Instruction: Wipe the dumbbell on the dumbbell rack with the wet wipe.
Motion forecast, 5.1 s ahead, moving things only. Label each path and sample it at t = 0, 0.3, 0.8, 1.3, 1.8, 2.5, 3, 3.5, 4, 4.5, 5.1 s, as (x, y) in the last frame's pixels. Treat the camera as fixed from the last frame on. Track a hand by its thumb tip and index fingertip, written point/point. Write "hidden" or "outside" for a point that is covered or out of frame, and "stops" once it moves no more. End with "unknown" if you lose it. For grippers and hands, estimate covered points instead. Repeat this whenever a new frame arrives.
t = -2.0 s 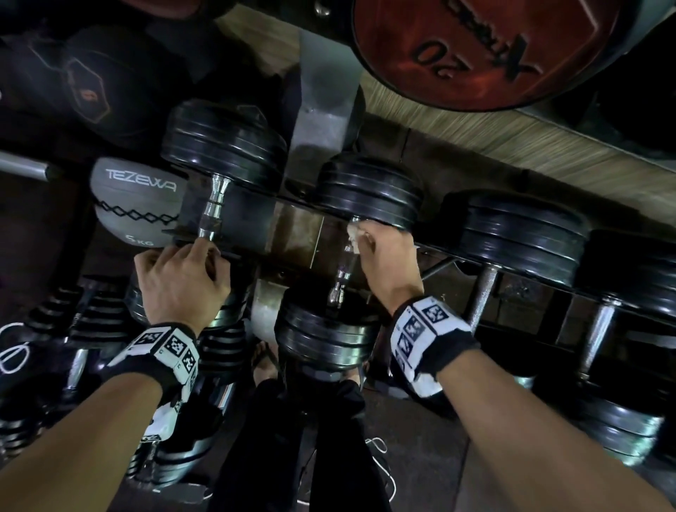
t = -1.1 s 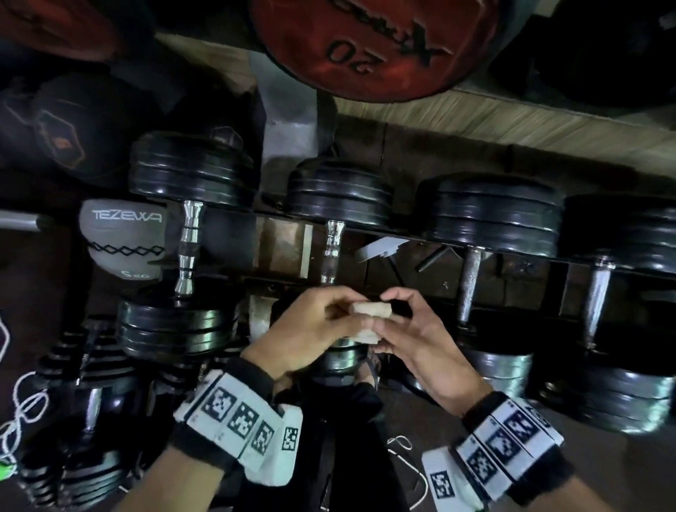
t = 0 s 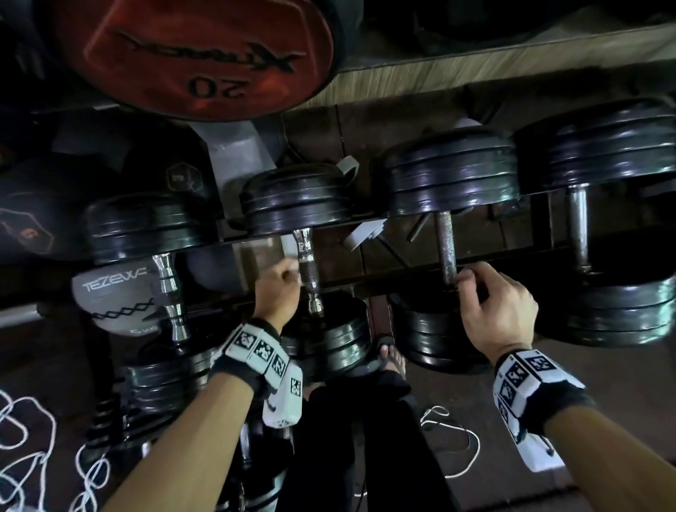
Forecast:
white wet wipe: (289, 264) (291, 249) (296, 289) (294, 271) (296, 266) (308, 289) (318, 308) (465, 282) (466, 285) (467, 287) (461, 286)
left hand: (295, 275)/(305, 271) (289, 252)/(297, 253) (299, 282)/(305, 285) (288, 267)/(295, 253) (292, 270)/(294, 259) (308, 299)/(312, 299) (306, 315)/(324, 302) (442, 286)/(431, 262) (349, 303)/(342, 309) stops
right hand: (469, 273)/(464, 280) (469, 275)/(468, 285) (467, 277)/(464, 287) (469, 278)/(464, 286) (466, 280)/(458, 287) (465, 282)/(456, 290) (460, 284)/(455, 290) (479, 275)/(475, 280) (453, 277)/(452, 276) (460, 291)/(460, 292) (455, 277)/(454, 276)

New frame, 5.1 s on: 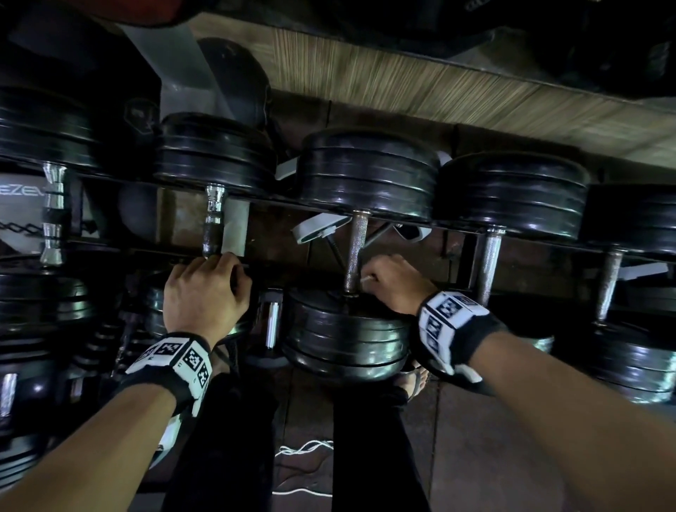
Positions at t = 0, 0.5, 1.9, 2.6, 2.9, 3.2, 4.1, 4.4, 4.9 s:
white wet wipe: (354, 291) (349, 289) hidden (381, 243) (371, 224) (374, 230) (379, 232) (372, 226) (304, 249)
left hand: (237, 272)/(232, 277) (323, 279)/(319, 259) (338, 288)/(340, 290) (324, 265)/(331, 268) (310, 265)/(324, 269) (308, 265)/(323, 270) (312, 264)/(326, 270) (311, 265)/(327, 272) (311, 260)/(318, 268)
right hand: (360, 285)/(362, 285) (351, 292)/(348, 285) (389, 283)/(371, 289) (379, 247)/(381, 255) (367, 228)/(357, 238) (375, 230)/(365, 237) (376, 224)/(374, 246) (370, 227)/(360, 236) (317, 248)/(302, 246)

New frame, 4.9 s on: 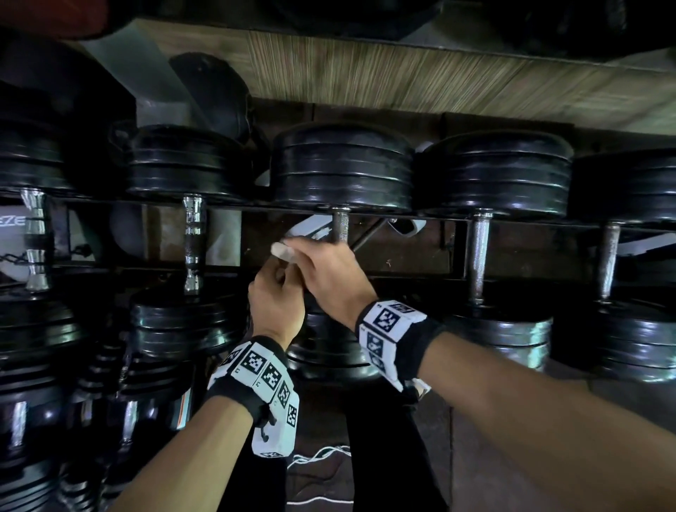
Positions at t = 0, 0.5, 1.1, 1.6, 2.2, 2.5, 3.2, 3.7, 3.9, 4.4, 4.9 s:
white wet wipe: (282, 251) (316, 236) (323, 223) (338, 220) (325, 222) (357, 229) (349, 284) (360, 285) (375, 296) (380, 300) (367, 319)
left hand: (292, 262)/(301, 270) (314, 243)/(312, 252) (321, 220)/(325, 231) (330, 232)/(340, 216) (320, 217)/(327, 223) (343, 235)/(356, 222) (333, 268)/(338, 265) (342, 281)/(349, 260) (359, 292)/(358, 277) (359, 297)/(365, 284) (347, 315)/(354, 269)
right hand: (295, 249)/(281, 249) (353, 250)/(347, 245) (356, 253)/(344, 261) (352, 253)/(342, 263) (354, 254)/(345, 266) (354, 253)/(348, 257) (353, 274)/(354, 268) (376, 279)/(373, 289) (382, 292)/(387, 284) (385, 305)/(403, 235) (378, 323)/(379, 272)

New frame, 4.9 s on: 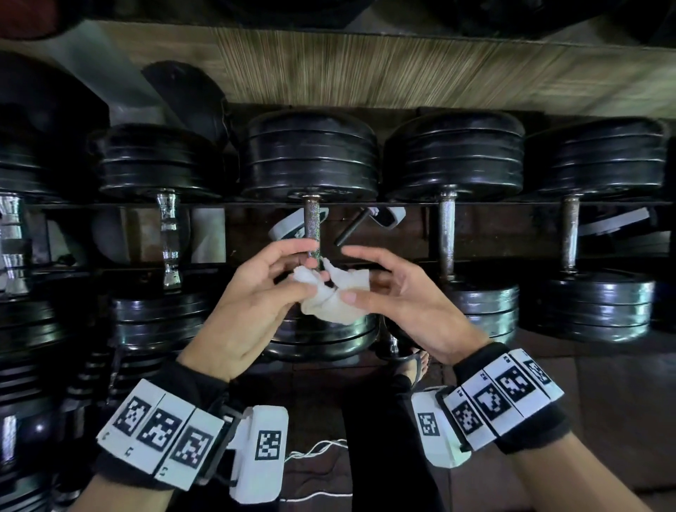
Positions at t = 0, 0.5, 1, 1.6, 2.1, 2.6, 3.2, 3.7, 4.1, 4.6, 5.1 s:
white wet wipe: (334, 292) (356, 261) (351, 271) (340, 271) (340, 286) (332, 281) (331, 269) (332, 302) (340, 293) (343, 286) (354, 286)
left hand: (314, 290)/(318, 246) (331, 280)/(341, 275) (352, 273)/(350, 286) (335, 254)/(337, 276) (338, 262)/(335, 227) (338, 267)/(336, 273) (318, 267)/(323, 248) (301, 287)/(330, 283) (326, 271)/(335, 280) (326, 259)/(336, 274) (316, 257)/(330, 264)
right hand: (343, 295)/(343, 248) (370, 262)/(368, 225) (377, 247)/(373, 214) (351, 246)/(363, 208) (348, 233)/(349, 237) (358, 234)/(367, 223) (345, 268)/(339, 250) (363, 282)/(349, 286) (377, 280)/(345, 276) (357, 282)/(346, 259) (366, 284)/(353, 253)

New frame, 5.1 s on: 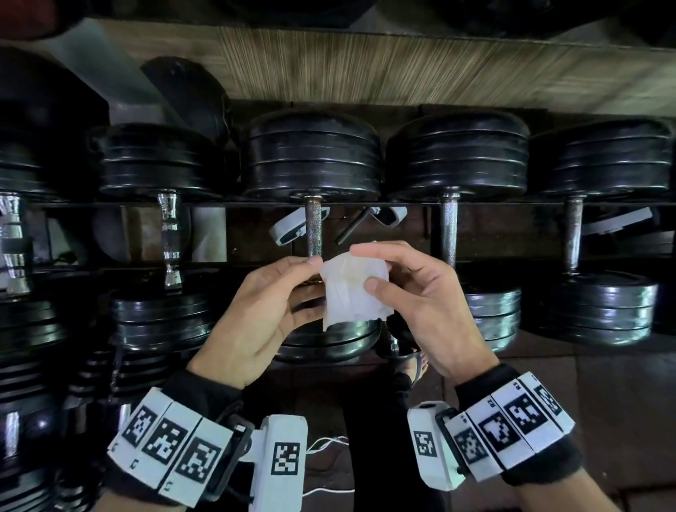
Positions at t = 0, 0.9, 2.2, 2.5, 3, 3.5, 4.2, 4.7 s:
white wet wipe: (355, 289) (344, 281) (359, 266) (364, 263) (346, 269) (343, 274) (330, 274) (320, 287)
left hand: (317, 260)/(331, 267) (321, 268)/(333, 253) (332, 288)/(337, 278) (332, 291)/(330, 287) (345, 263)/(342, 263) (317, 253)/(333, 247) (298, 266)/(318, 256) (300, 261)/(307, 260)
right hand: (367, 288)/(355, 257) (354, 280)/(358, 230) (379, 259)/(366, 238) (385, 257)/(377, 231) (365, 266)/(361, 224) (355, 270)/(351, 246) (360, 266)/(347, 268) (334, 283)/(345, 270)

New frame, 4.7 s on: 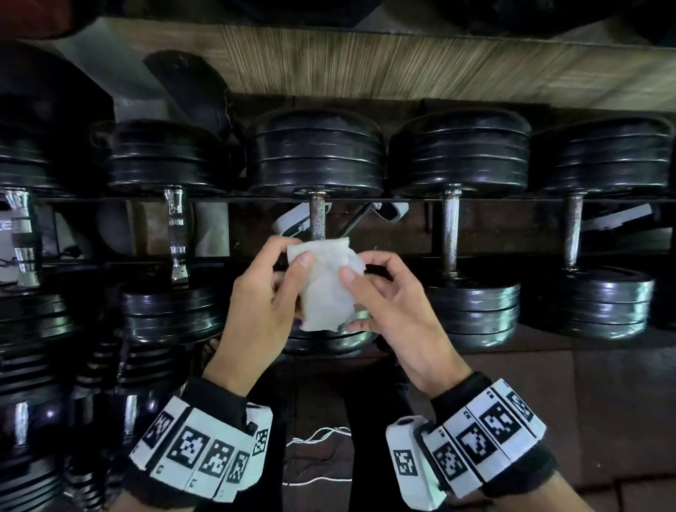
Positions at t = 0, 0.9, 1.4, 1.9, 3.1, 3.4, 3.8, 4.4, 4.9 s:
white wet wipe: (325, 282) (348, 282) (337, 275) (338, 282) (337, 287) (341, 274) (341, 275) (347, 291) (355, 277)
left hand: (306, 256)/(313, 256) (326, 258)/(328, 247) (332, 267)/(325, 265) (313, 264)/(318, 244) (329, 262)/(331, 248) (329, 258)/(314, 253) (326, 274)/(330, 256) (330, 290)/(338, 290) (341, 285)/(342, 281)
right hand: (339, 278)/(350, 265) (364, 283)/(370, 235) (353, 283)/(351, 246) (366, 268)/(353, 262) (349, 271)/(341, 265) (356, 265)/(364, 240) (353, 280)/(365, 250) (356, 285)/(353, 253) (356, 266)/(354, 249)

